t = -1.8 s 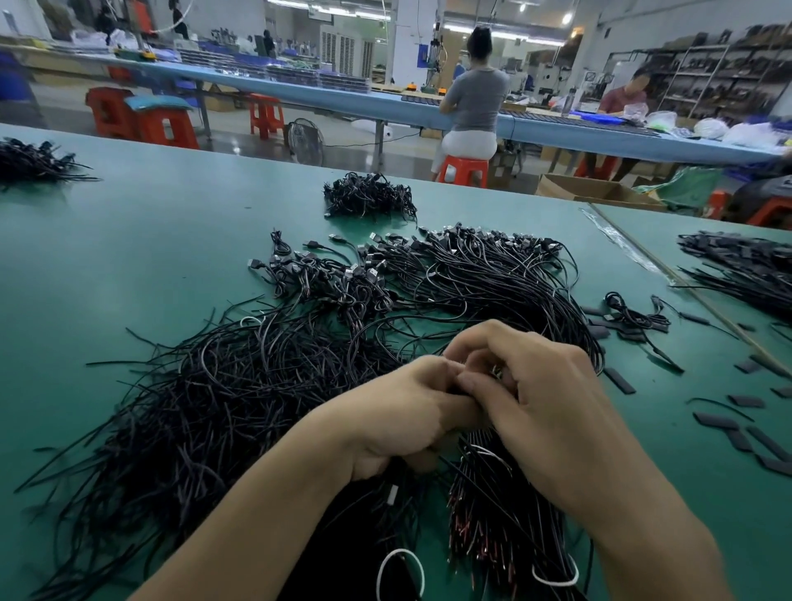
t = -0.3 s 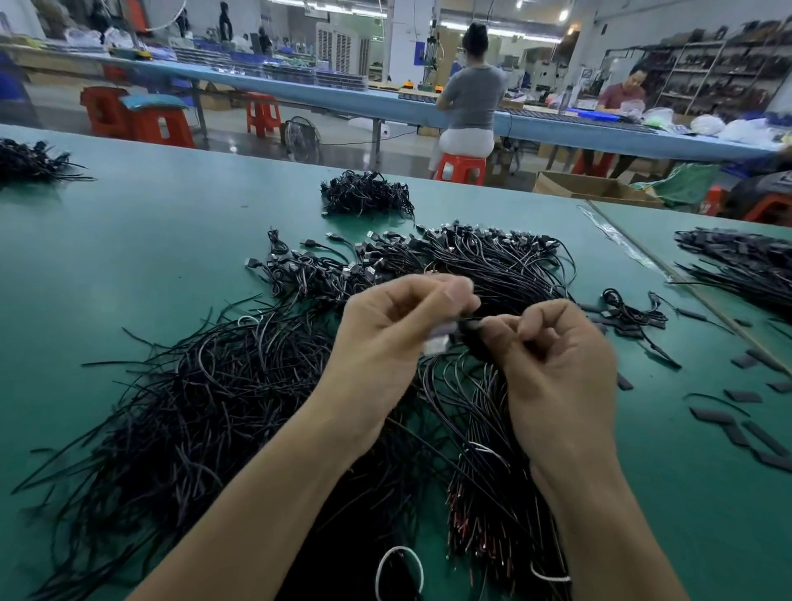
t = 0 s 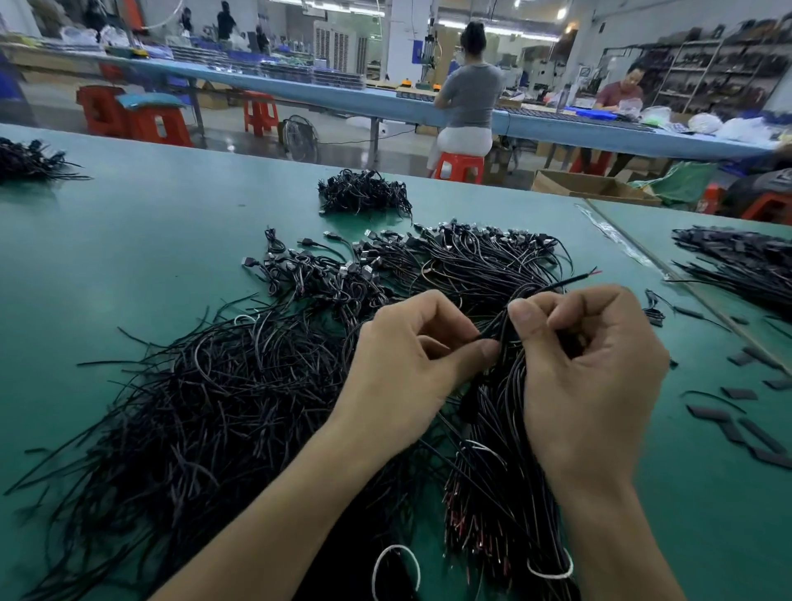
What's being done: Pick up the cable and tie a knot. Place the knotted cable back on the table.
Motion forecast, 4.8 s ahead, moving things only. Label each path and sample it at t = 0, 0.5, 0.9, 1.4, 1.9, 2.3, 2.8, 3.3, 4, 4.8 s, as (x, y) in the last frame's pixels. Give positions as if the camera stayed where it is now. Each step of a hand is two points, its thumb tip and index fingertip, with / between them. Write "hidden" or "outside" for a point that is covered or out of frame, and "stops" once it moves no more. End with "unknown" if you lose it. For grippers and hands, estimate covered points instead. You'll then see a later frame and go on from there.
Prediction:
black USB cable: (497, 337) (466, 303) (436, 342) (482, 311) (445, 320) (382, 229) hidden hidden hidden hidden
black USB cable: hidden hidden hidden hidden hidden hidden (426, 388) (435, 302) (468, 301) (483, 361)
left hand: (501, 348)/(478, 345) (429, 301)/(466, 286) (461, 287)/(447, 291) (470, 333)/(446, 318) (458, 335)/(435, 298) (385, 249)/(378, 216) (398, 335)/(439, 355) (411, 278)/(346, 313) (393, 247)/(366, 316) (501, 299)/(476, 400)
right hand: (515, 295)/(553, 321) (460, 312)/(498, 323) (447, 332)/(493, 342) (483, 313)/(535, 328) (452, 345)/(484, 347) (442, 354)/(450, 355) (432, 396)/(424, 413) (565, 358)/(547, 361) (562, 303)/(557, 337) (464, 330)/(457, 373)

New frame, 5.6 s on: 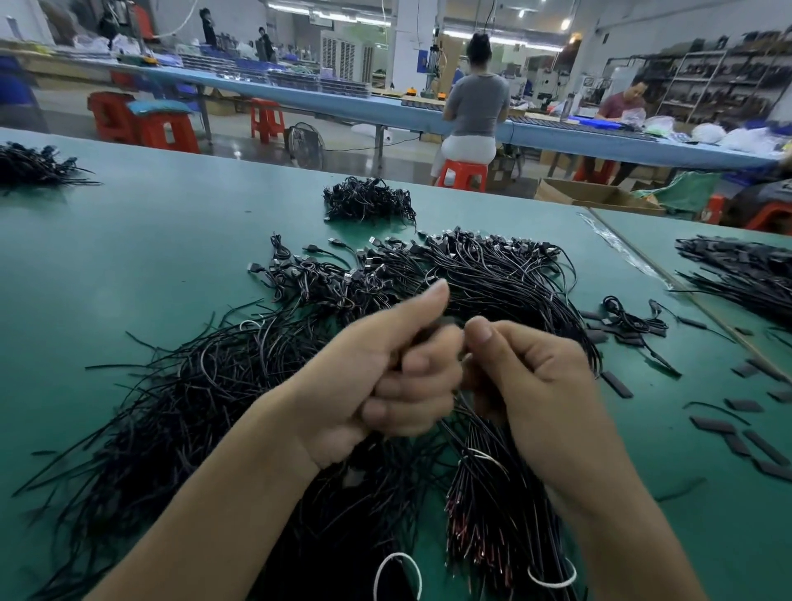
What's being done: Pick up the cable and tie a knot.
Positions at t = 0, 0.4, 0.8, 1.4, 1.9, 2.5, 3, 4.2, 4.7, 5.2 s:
black USB cable: (443, 328) (423, 341) (431, 353) (434, 352) (431, 397) (429, 389) (385, 308) (447, 345) (430, 347) (446, 341)
left hand: (452, 283)/(415, 369) (439, 304)/(473, 340) (460, 300)/(419, 379) (460, 330)/(455, 381) (468, 324)/(412, 389) (454, 322)/(506, 379) (384, 264)/(389, 341) (463, 309)/(486, 302) (433, 296)/(487, 259) (435, 282)/(490, 285)
right hand: (467, 328)/(448, 366) (428, 362)/(432, 398) (481, 322)/(471, 349) (431, 386)/(436, 420) (465, 352)/(464, 350) (443, 336)/(456, 343) (389, 439)/(397, 424) (479, 306)/(506, 297) (522, 305)/(558, 329) (451, 329)/(481, 331)

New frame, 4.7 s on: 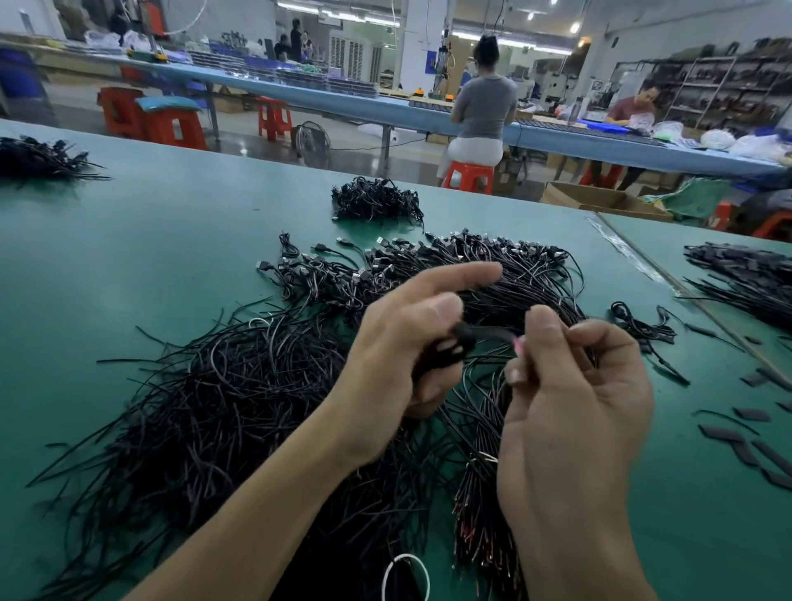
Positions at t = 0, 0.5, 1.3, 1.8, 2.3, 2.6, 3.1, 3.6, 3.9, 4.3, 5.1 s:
black USB cable: (445, 349) (460, 344) (448, 378) (455, 414) (444, 390) (436, 386) (456, 352) (458, 328) (463, 324) (465, 355) (477, 306)
left hand: (451, 299)/(504, 263) (451, 285)/(506, 289) (455, 288)/(466, 404) (489, 484)/(508, 451) (459, 407)/(461, 407) (464, 374)/(477, 384) (481, 318)/(479, 342) (458, 294)/(483, 324) (457, 300)/(479, 344) (468, 326)/(468, 363) (465, 294)/(513, 318)
right hand: (538, 310)/(575, 334) (464, 331)/(497, 335) (453, 347)/(447, 348) (442, 397)/(432, 378) (442, 364)/(433, 375) (467, 337)/(459, 352) (495, 317)/(489, 326) (467, 339)/(465, 311) (473, 352)/(459, 331) (473, 364)/(468, 357) (469, 329)/(480, 325)

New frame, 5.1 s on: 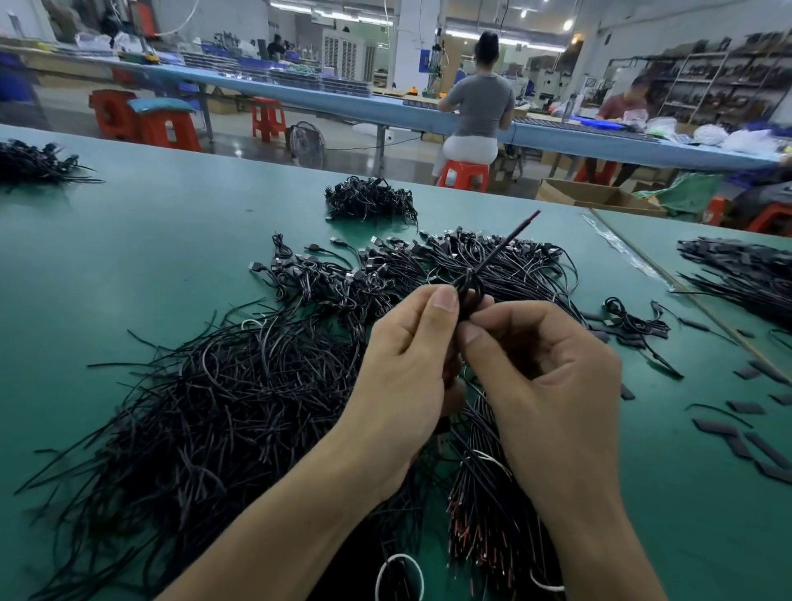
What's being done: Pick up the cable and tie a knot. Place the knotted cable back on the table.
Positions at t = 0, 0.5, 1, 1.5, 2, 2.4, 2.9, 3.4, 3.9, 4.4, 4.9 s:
black USB cable: (465, 304) (480, 311) (500, 306) (489, 316) (468, 354) (498, 316) (459, 331) (477, 340) (490, 334) (459, 318) (374, 246)
left hand: (454, 291)/(502, 315) (463, 293)/(493, 326) (468, 317)/(487, 279) (495, 346)/(470, 266) (459, 323)/(468, 319) (470, 345)/(505, 323) (457, 332)/(463, 308) (471, 292)/(495, 315) (486, 343)/(447, 341) (478, 356)/(448, 316) (382, 270)/(371, 245)
right hand: (458, 327)/(468, 323) (464, 329)/(486, 331) (500, 335)/(530, 332) (490, 335)/(540, 346) (480, 340)/(525, 346) (511, 319)/(560, 338) (453, 344)/(502, 359) (456, 352)/(487, 355) (494, 325)/(553, 349) (451, 358)/(483, 369) (478, 351)/(487, 350)

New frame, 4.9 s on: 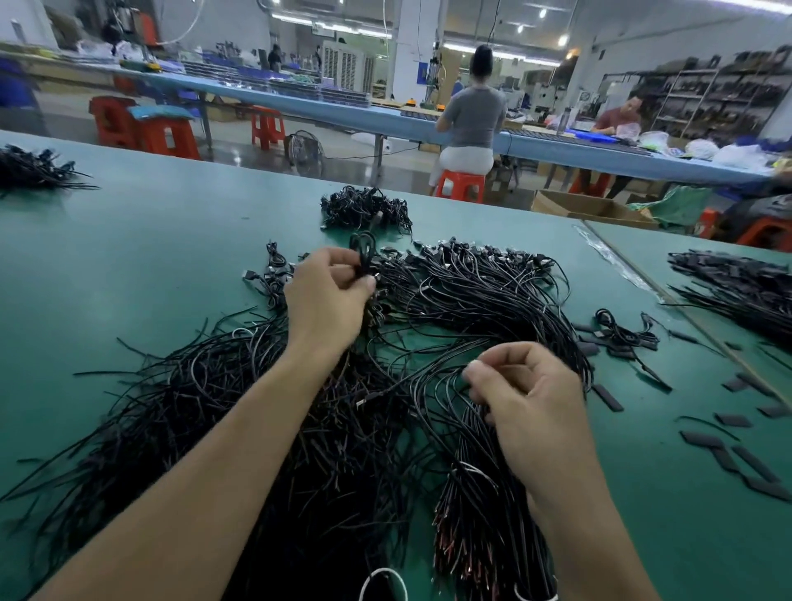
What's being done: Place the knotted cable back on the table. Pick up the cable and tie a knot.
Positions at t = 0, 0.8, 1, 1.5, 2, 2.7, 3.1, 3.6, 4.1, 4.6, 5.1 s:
black USB cable: hidden (434, 338) (438, 329) (429, 346) (499, 322) (403, 380) (442, 396) (387, 375) (438, 383) (387, 348) (432, 397)
left hand: (373, 281)/(362, 255) (415, 328)/(391, 347) (397, 283)/(352, 328) (436, 340)/(408, 355) (451, 347)/(389, 390) (400, 290)/(434, 307) (470, 328)/(438, 447) (427, 266)/(410, 324) (458, 323)/(456, 412) (373, 244)/(418, 266) (473, 331)/(434, 429)
right hand: (465, 362)/(474, 362) (476, 345)/(470, 366) (528, 350)/(521, 365) (447, 350)/(452, 290) (652, 305)/(612, 319) (437, 377)/(427, 404) (489, 334)/(482, 342) (438, 325)/(433, 399) (448, 360)/(456, 376) (401, 387)/(389, 417) (439, 375)/(467, 379)

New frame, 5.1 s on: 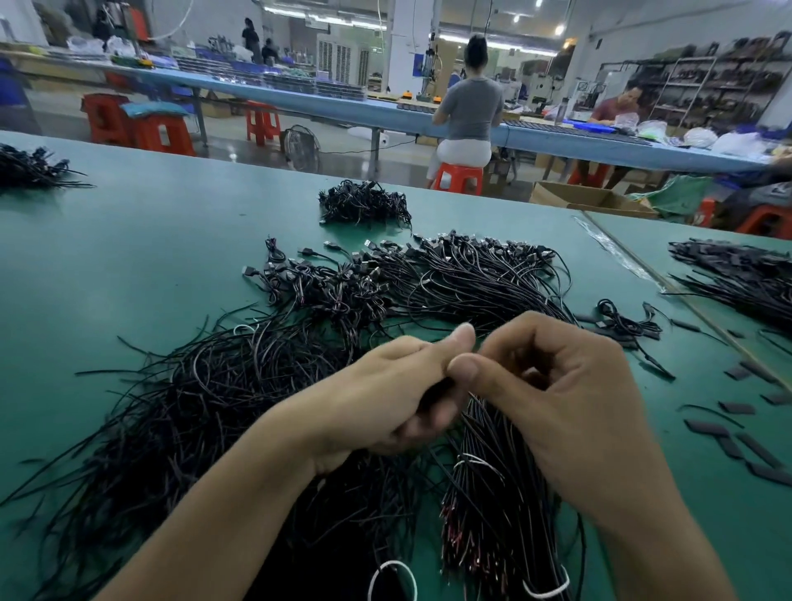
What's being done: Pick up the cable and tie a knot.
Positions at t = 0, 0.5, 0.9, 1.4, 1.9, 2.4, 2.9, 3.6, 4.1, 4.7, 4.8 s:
black USB cable: (439, 390) (444, 404) (455, 385) (381, 308) (375, 295) (384, 308) (414, 317) (454, 340) (435, 324) (425, 318) (416, 316)
black twist tie: hidden hidden hidden hidden hidden hidden hidden (404, 312) (383, 302) (372, 307) (365, 305)
left hand: (479, 323)/(442, 422) (475, 311)/(442, 398) (467, 308)/(466, 394) (384, 265)/(378, 340) (367, 251)/(363, 326) (365, 266)/(402, 328) (409, 280)/(406, 321) (442, 287)/(502, 304) (412, 271)/(479, 290) (405, 270)/(458, 324) (400, 267)/(451, 332)
right hand: (446, 368)/(474, 372) (457, 340)/(472, 351) (469, 322)/(481, 342) (395, 419)/(410, 413) (387, 434)/(387, 446) (380, 435)/(389, 453) (422, 417)/(426, 418) (458, 341)/(472, 321) (443, 331)/(447, 320) (423, 361)/(409, 346) (413, 357)/(412, 351)

